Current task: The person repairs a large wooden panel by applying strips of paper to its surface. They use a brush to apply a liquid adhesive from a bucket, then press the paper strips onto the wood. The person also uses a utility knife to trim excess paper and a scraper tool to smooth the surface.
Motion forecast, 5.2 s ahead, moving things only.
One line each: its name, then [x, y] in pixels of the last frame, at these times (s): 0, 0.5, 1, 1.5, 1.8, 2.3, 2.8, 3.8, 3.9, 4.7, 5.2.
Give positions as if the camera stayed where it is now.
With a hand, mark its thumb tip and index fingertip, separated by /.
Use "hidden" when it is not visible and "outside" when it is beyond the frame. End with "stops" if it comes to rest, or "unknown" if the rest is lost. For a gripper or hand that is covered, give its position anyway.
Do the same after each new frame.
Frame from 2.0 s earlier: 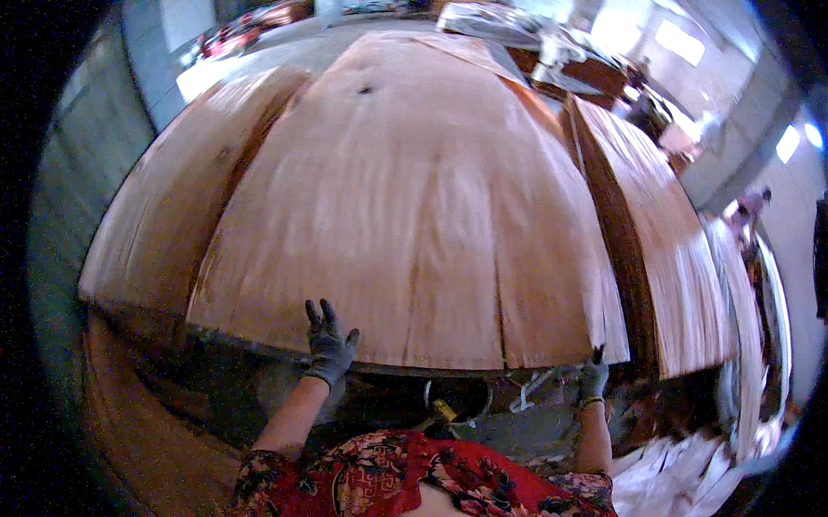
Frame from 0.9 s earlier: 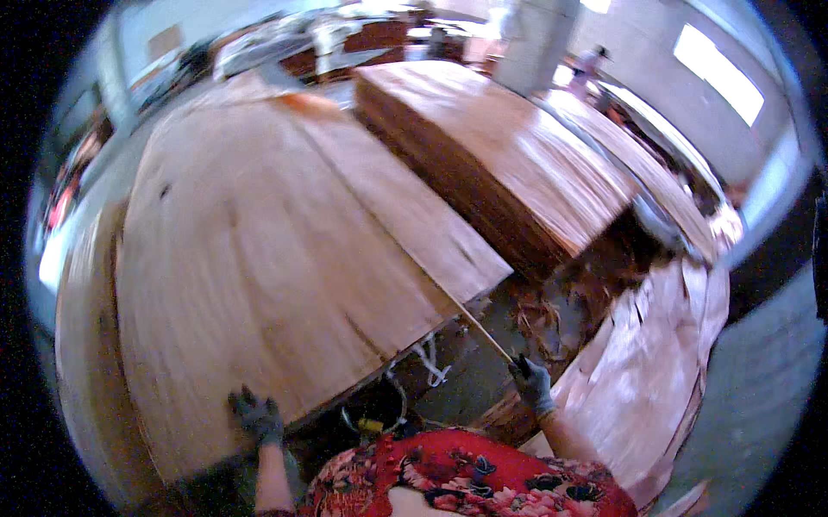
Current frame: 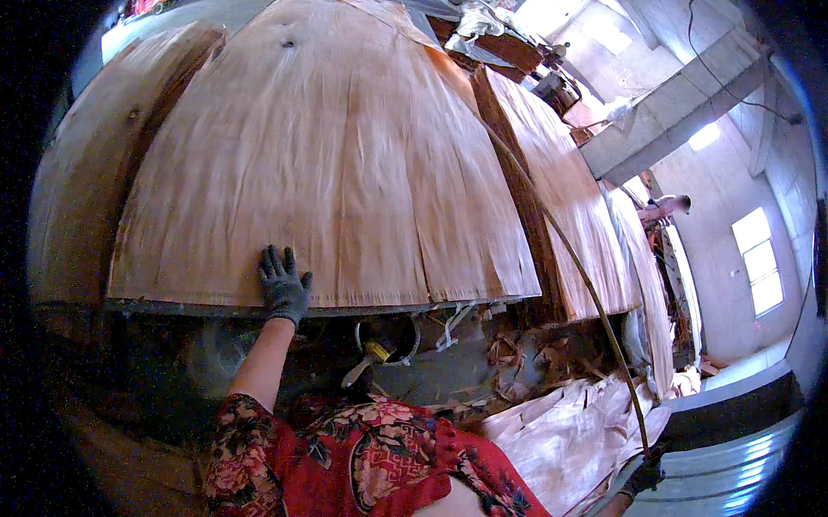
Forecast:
long thin bamboo stick: [569, 252] [591, 252] [526, 182] [518, 151] [510, 126] [469, 159] [508, 132] [511, 139] [512, 138] [430, 122] [462, 188]
black utility knife: hidden hidden hidden [538, 281] [511, 236] [506, 326] [515, 271] [515, 283] [515, 283] [476, 267] [466, 349]
left hand: [307, 273]/[286, 248] [301, 273]/[279, 248] [308, 268]/[278, 237] [305, 279]/[281, 256] [295, 292]/[270, 270] [293, 289]/[269, 266] [301, 284]/[279, 262] [300, 282]/[275, 262] [301, 281]/[276, 261] [319, 269]/[292, 252] [290, 322]/[278, 305]
right hand: [653, 453]/[654, 459] [690, 472]/[696, 467] [615, 333]/[616, 338] [547, 242]/[541, 247] [520, 203]/[516, 213] [511, 294]/[512, 292] [523, 238]/[518, 245] [521, 252]/[516, 262] [521, 251]/[517, 260] [474, 232]/[474, 225] [459, 306]/[456, 308]

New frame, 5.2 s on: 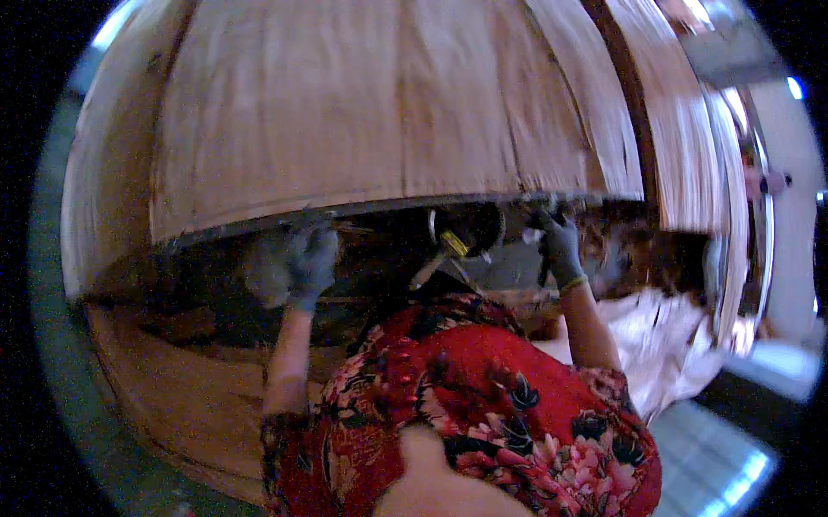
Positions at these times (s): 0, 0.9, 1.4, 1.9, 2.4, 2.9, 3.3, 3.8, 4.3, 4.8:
black utility knife: [545, 262] [505, 258] [452, 132] [459, 130] [459, 130] [459, 130] [459, 130] [459, 130] [426, 108] [408, 104]
white paper tape strip: [537, 241] [537, 241] [537, 241] [530, 224] [531, 211] [539, 260] [513, 385] [526, 247] [514, 209] [514, 190]
left hand: [339, 225]/[325, 206] [284, 335]/[273, 325] [304, 306]/[293, 292] [335, 256]/[344, 260] [356, 263]/[361, 243] [361, 248]/[371, 229] [386, 232]/[403, 216] [427, 197]/[444, 156] [418, 112]/[431, 82] [455, 199]/[464, 148]
right hand: [544, 210]/[540, 210] [523, 210]/[520, 207] [430, 117]/[436, 109] [534, 224]/[539, 217] [521, 212]/[517, 211] [557, 304]/[556, 295] [554, 389]/[564, 386] [523, 256]/[519, 244] [508, 216]/[503, 206] [495, 192]/[504, 196]

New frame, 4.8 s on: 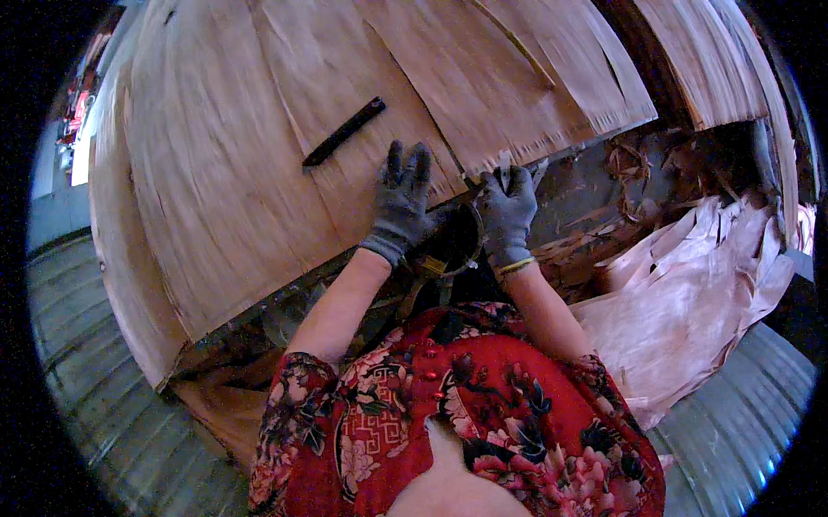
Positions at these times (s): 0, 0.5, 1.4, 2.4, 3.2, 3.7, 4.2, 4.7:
white paper tape strip: [503, 168] [512, 167] [480, 184] [470, 164] [496, 204] [511, 204] [521, 200] [527, 190]
left hand: [447, 201]/[426, 150] [438, 196]/[442, 167] [449, 197]/[449, 173] [447, 190]/[450, 175] [450, 193]/[454, 152] [437, 154]/[425, 107] [443, 155]/[435, 106] [441, 147]/[423, 93]
right hand: [486, 175]/[499, 175] [490, 173]/[501, 175] [471, 200]/[487, 176] [471, 174]/[477, 167] [499, 213]/[495, 201] [509, 206]/[503, 202] [522, 196]/[512, 195] [529, 193]/[520, 188]

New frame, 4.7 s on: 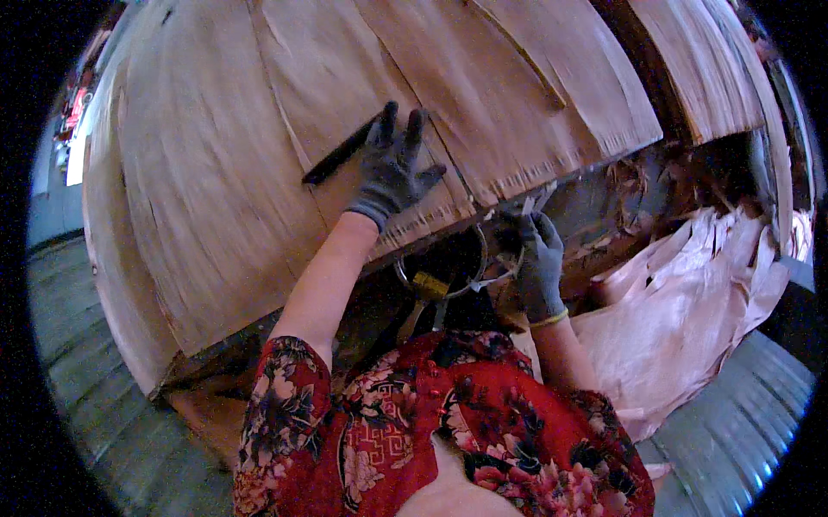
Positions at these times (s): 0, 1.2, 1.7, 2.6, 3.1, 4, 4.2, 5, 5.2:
white paper tape strip: [525, 213] [399, 85] [412, 77] [573, 177] [606, 212] [651, 164] [627, 129] [595, 76] [595, 78]
left hand: [437, 166]/[420, 109] [410, 120]/[355, 84] [417, 123]/[408, 81] [410, 114]/[408, 81] [404, 114]/[402, 81] [517, 95]/[529, 51] [576, 95]/[586, 47] [582, 84]/[600, 48] [584, 84]/[603, 57]
right hand: [528, 217]/[519, 212] [409, 80]/[417, 75] [418, 77]/[426, 73] [631, 202]/[630, 202] [621, 193]/[617, 189] [650, 126]/[647, 122] [623, 101]/[618, 95] [600, 78]/[603, 79] [598, 76]/[606, 83]

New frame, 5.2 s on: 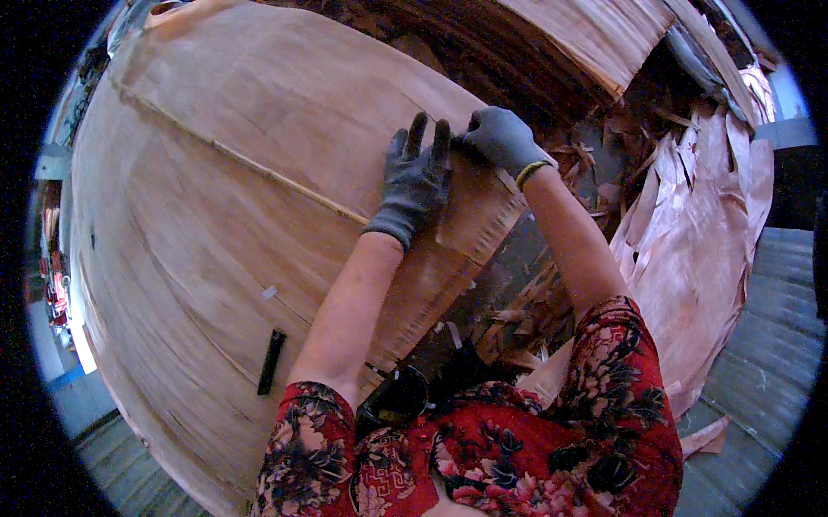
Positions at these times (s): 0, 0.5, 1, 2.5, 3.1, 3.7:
black utility knife: [270, 362] [270, 362] [270, 362] [279, 339] [408, 420] [426, 403]
white paper tape strip: [458, 140] [474, 143] [524, 259] [508, 265] stops
left hand: [445, 164]/[447, 122] [458, 162]/[469, 137] [433, 189]/[460, 159] [277, 354]/[257, 334] [407, 420]/[400, 409] [358, 396]/[327, 382]
right hand: [458, 139]/[475, 133] [480, 150]/[487, 146] [522, 246]/[516, 240] [468, 330]/[463, 319] [406, 409]/[395, 401] [430, 380]/[421, 377]

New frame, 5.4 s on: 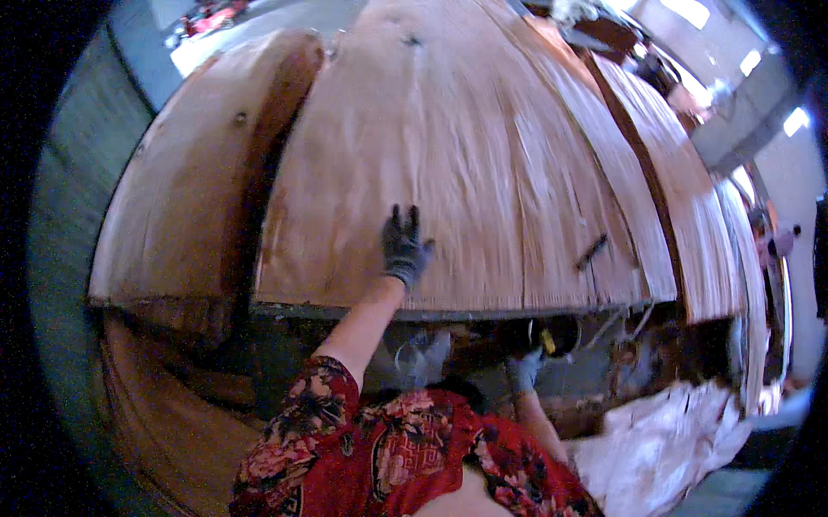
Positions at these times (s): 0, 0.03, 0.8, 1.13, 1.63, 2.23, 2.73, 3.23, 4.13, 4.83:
brush with yellow band: [546, 343] [546, 343] [546, 322] [578, 295] [493, 95] [507, 168] [529, 295] [519, 222] [480, 81] [476, 132]
left hand: [424, 240]/[405, 205] [419, 238]/[401, 204] [389, 242]/[377, 211] [366, 216]/[351, 187] [366, 232]/[349, 203] [369, 226]/[352, 200] [368, 210]/[350, 187] [365, 217]/[350, 194] [374, 245]/[359, 219] [364, 235]/[349, 210]
right hand: [509, 350]/[539, 338] [513, 351]/[540, 338] [540, 339]/[541, 333] [583, 319]/[582, 313] [501, 107]/[501, 108] [525, 190]/[527, 192] [546, 309]/[545, 305] [540, 240]/[535, 238] [480, 90]/[484, 93] [490, 145]/[491, 152]

